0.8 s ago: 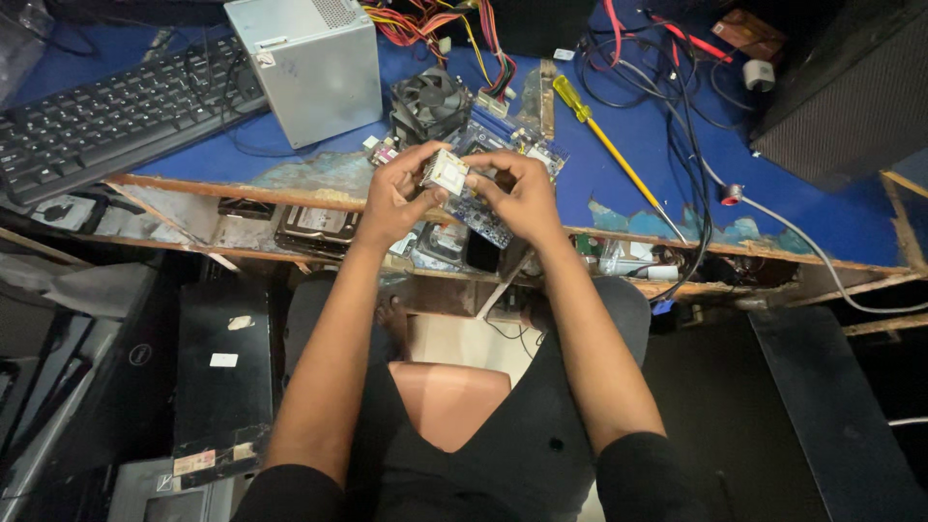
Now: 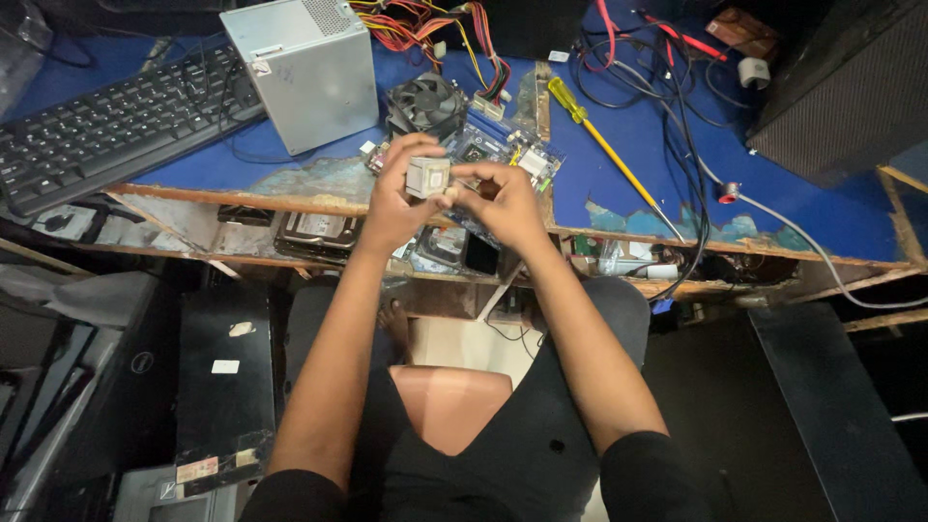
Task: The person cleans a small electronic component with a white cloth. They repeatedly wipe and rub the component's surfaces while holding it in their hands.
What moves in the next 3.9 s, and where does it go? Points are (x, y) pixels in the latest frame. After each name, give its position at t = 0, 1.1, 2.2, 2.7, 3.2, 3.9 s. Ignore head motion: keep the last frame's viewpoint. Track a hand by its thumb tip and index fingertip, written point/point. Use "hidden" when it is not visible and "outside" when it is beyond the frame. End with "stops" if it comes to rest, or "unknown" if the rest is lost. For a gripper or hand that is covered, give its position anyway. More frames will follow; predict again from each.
small square processor chip: (428, 177) (423, 168) (414, 160) (418, 161) stops
left hand: (457, 200)/(441, 154) (435, 183)/(419, 148) (417, 172)/(406, 140) (420, 174)/(410, 142) (417, 174)/(410, 143) (415, 172)/(419, 147)

